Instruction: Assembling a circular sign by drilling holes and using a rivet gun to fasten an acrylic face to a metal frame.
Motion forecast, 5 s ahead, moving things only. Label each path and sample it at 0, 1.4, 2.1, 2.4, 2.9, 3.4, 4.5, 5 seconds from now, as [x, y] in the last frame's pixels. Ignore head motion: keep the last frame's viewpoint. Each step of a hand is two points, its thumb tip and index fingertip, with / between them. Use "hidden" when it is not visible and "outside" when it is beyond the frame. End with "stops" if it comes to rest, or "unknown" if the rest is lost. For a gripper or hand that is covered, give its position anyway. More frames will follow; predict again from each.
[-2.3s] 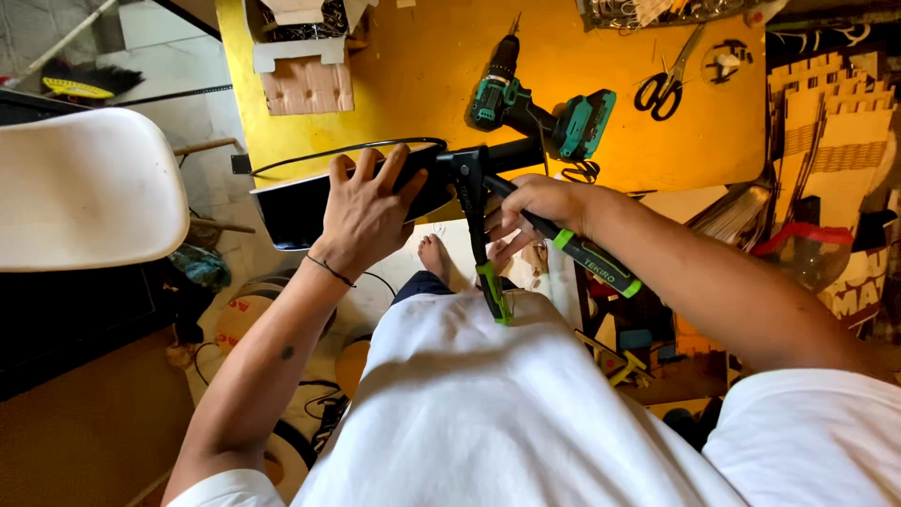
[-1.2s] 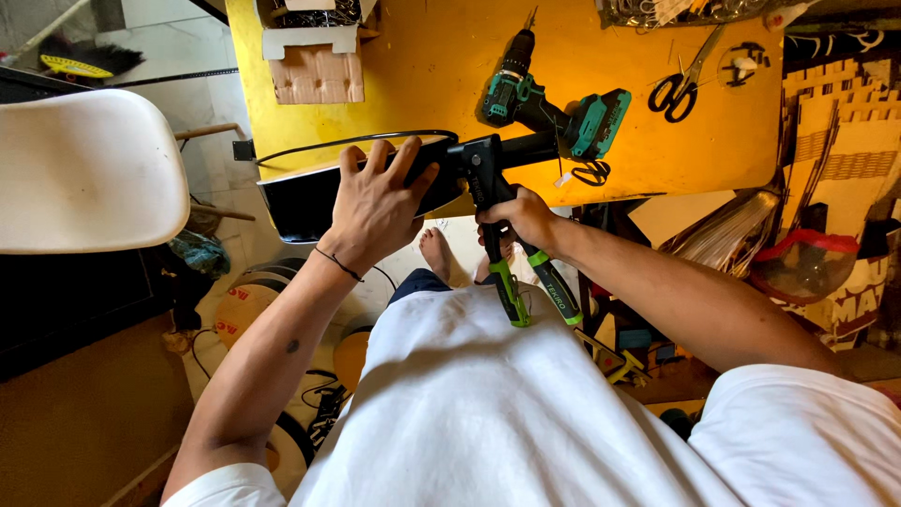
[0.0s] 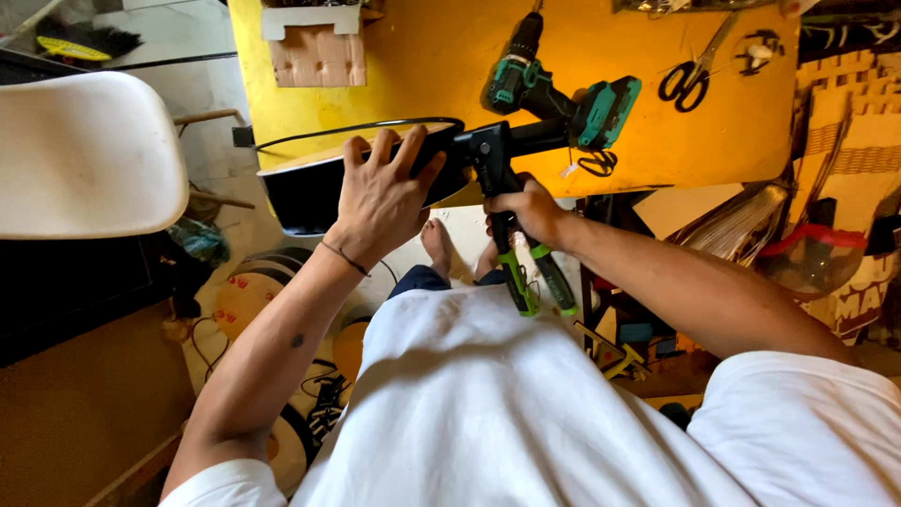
round black sign with mounting arm: [394, 175] [374, 185] [364, 178] [361, 182] [364, 184] [353, 179] [382, 175] [381, 156]
black and green rivet gun: [510, 207] [662, 121] stops
left hand: [419, 202]/[438, 159] [367, 220]/[361, 158] [366, 213]/[347, 141] [366, 216]/[345, 141] [367, 216]/[344, 142] [355, 219]/[319, 149] [401, 209]/[324, 175] [393, 221]/[349, 181]
right hand: [485, 206]/[484, 206] [636, 106]/[695, 89] [416, 218]/[383, 149] [414, 230]/[375, 163] [417, 240]/[405, 194] [446, 203]/[442, 198] [399, 127]/[410, 95] [429, 88]/[441, 67]

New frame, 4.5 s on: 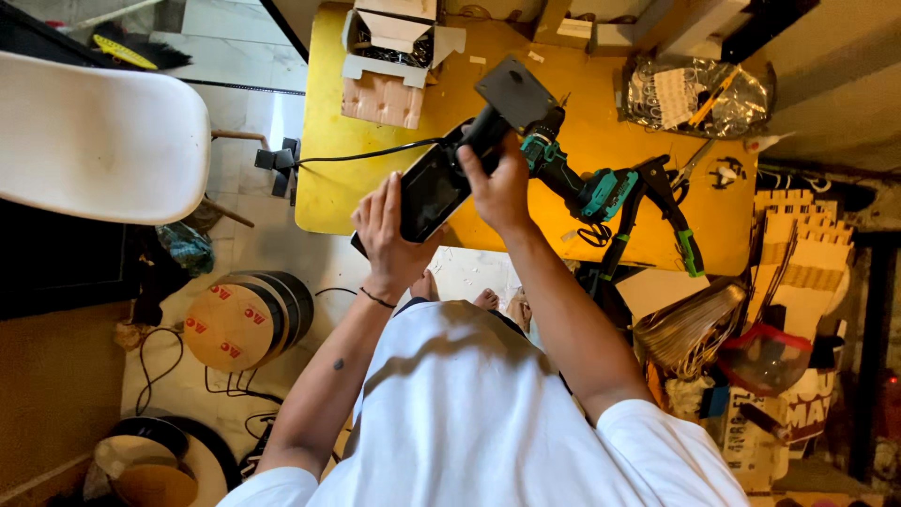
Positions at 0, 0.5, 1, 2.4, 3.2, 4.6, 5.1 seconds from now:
round black sign with mounting arm: [439, 186] [438, 173] [458, 171] [463, 159] [460, 160] [475, 163] [483, 162]
left hand: [446, 219]/[397, 172] [431, 232]/[410, 185] [430, 217]/[441, 180] [460, 206]/[462, 123] [466, 189]/[454, 118] [460, 193]/[483, 162] [468, 190]/[496, 160]
right hand: [463, 150]/[477, 128] [491, 127]/[502, 115] [525, 133]/[540, 122] [474, 159]/[476, 134] [474, 164]/[466, 134] [479, 175]/[494, 139] [485, 175]/[497, 138]

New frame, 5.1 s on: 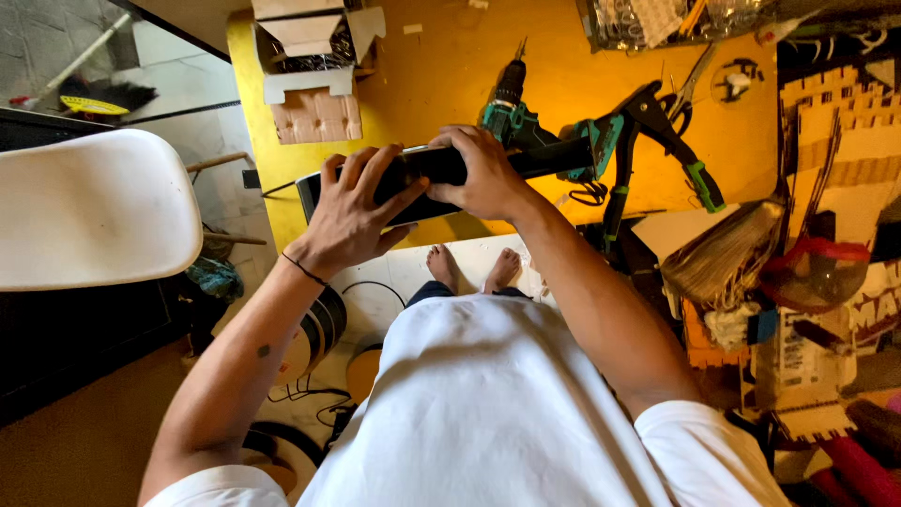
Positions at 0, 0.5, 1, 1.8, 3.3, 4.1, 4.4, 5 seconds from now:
teal cordless drill: [532, 132] [532, 132] [531, 132] [638, 69] [568, 139] stops
right hand: [429, 191]/[432, 146] [505, 205]/[507, 183] [523, 137]/[533, 111] [610, 83]/[644, 45] [537, 176]/[525, 160] [531, 181]/[523, 172] [534, 179]/[528, 169] [529, 182]/[519, 170]

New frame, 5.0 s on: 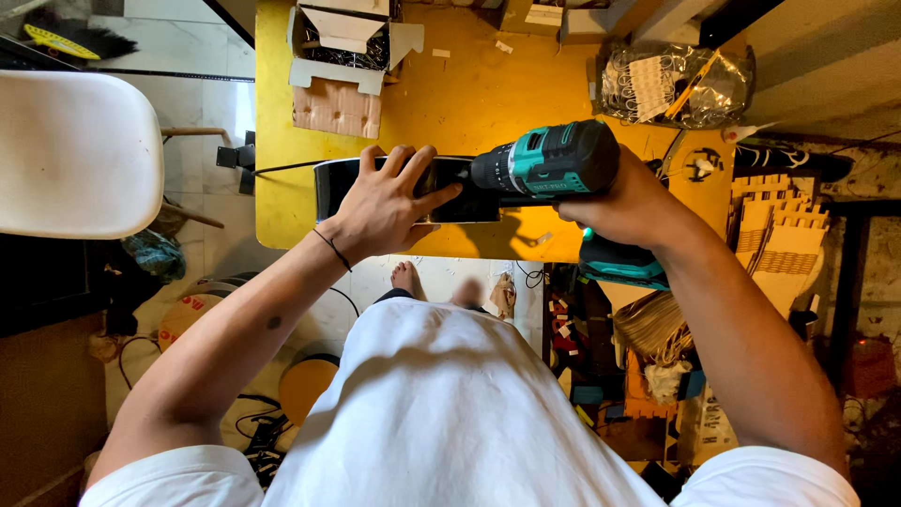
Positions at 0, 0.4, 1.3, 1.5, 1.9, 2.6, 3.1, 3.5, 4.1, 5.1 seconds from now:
teal cordless drill: [577, 177] [577, 180] [573, 188] [573, 190] [574, 190] [574, 191] [573, 190] [566, 190] [726, 153] [546, 157]
left hand: [434, 222]/[459, 191] [433, 225]/[458, 192] [432, 224]/[457, 191] [431, 223]/[457, 191] [433, 224]/[458, 191] [433, 223]/[458, 191] [431, 224]/[456, 191] [435, 225]/[457, 192] [435, 227]/[462, 184] [410, 226]/[418, 146]
right hand: [558, 201]/[550, 189] [555, 202]/[551, 192] [550, 201]/[547, 197] [553, 205]/[548, 200] [553, 207]/[550, 202] [557, 208]/[559, 209] [554, 204]/[559, 206] [546, 202]/[543, 195] [698, 163]/[741, 120] [530, 175]/[534, 133]

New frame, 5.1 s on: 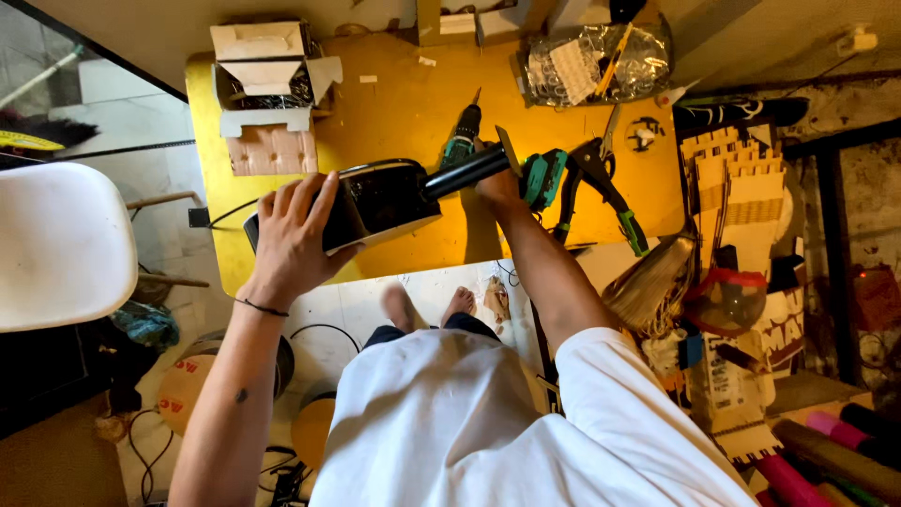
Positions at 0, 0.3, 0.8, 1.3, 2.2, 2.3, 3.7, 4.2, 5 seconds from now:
round black sign with mounting arm: [369, 203] [369, 202] [372, 201] [371, 202] [348, 210] [346, 212] [355, 210] [321, 228] [285, 230]
small metal rivet: hidden hidden hidden [475, 256] hidden hidden [429, 174] [451, 208] hidden
left hand: [354, 251]/[338, 173] [358, 244]/[336, 165] [380, 241]/[347, 160] [386, 239]/[351, 153] [405, 227]/[361, 143] [405, 227]/[358, 142] [392, 237]/[396, 187] [377, 245]/[362, 165] [314, 262]/[270, 216]
right hand: [480, 177]/[474, 137] [481, 181]/[482, 157] [485, 249]/[499, 229] [485, 256]/[482, 251] [395, 116]/[395, 113] [403, 124]/[405, 123] [440, 169]/[435, 181] [451, 208]/[449, 211] [240, 104]/[252, 113]

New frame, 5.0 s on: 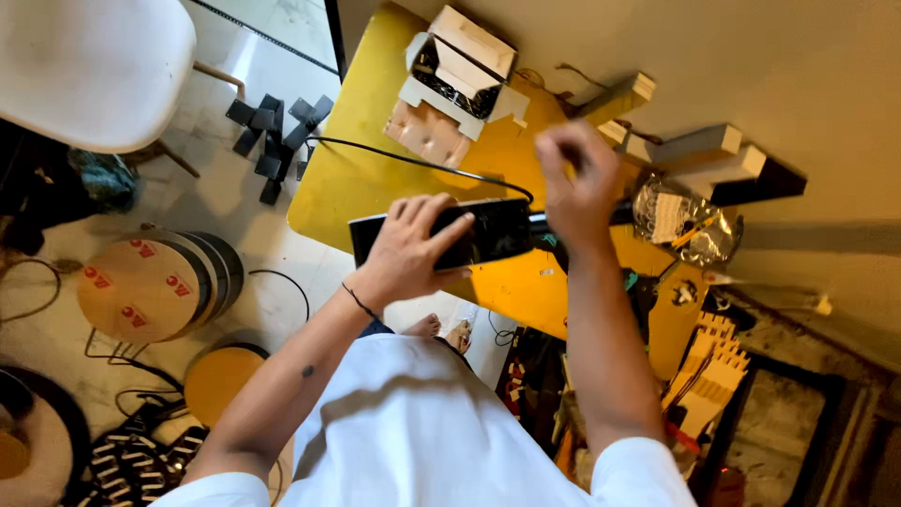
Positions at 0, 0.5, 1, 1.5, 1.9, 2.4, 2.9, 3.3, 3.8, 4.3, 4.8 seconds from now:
round black sign with mounting arm: [467, 234] [432, 220] [428, 214] [460, 224] [499, 241] [502, 243] [497, 241] [496, 243] [503, 242] [521, 250] [530, 249]
black and green rivet gun: [641, 303] [641, 303] [641, 303] [641, 303] [641, 303] [641, 303] [641, 303] [641, 303] [641, 303] [649, 326] [646, 324]
small metal rivet: hidden hidden hidden [522, 96] [536, 236] [541, 238] [538, 232] [540, 237] hidden hidden hidden
left hand: [466, 272]/[471, 219] [450, 276]/[459, 219] [448, 270]/[453, 217] [465, 268]/[481, 214] [485, 277]/[514, 220] [490, 276]/[539, 245] [490, 275]/[526, 248] [491, 275]/[525, 248] [492, 274]/[526, 249] [488, 274]/[531, 250] [492, 273]/[541, 249]
right hand: [543, 133]/[539, 142] [485, 103]/[483, 109] [472, 104]/[477, 102] [536, 85]/[540, 81] [556, 235]/[555, 237] [563, 238]/[559, 240] [555, 231]/[552, 235] [556, 237]/[552, 241] [549, 238]/[556, 223] [623, 322]/[670, 328] [632, 322]/[667, 312]

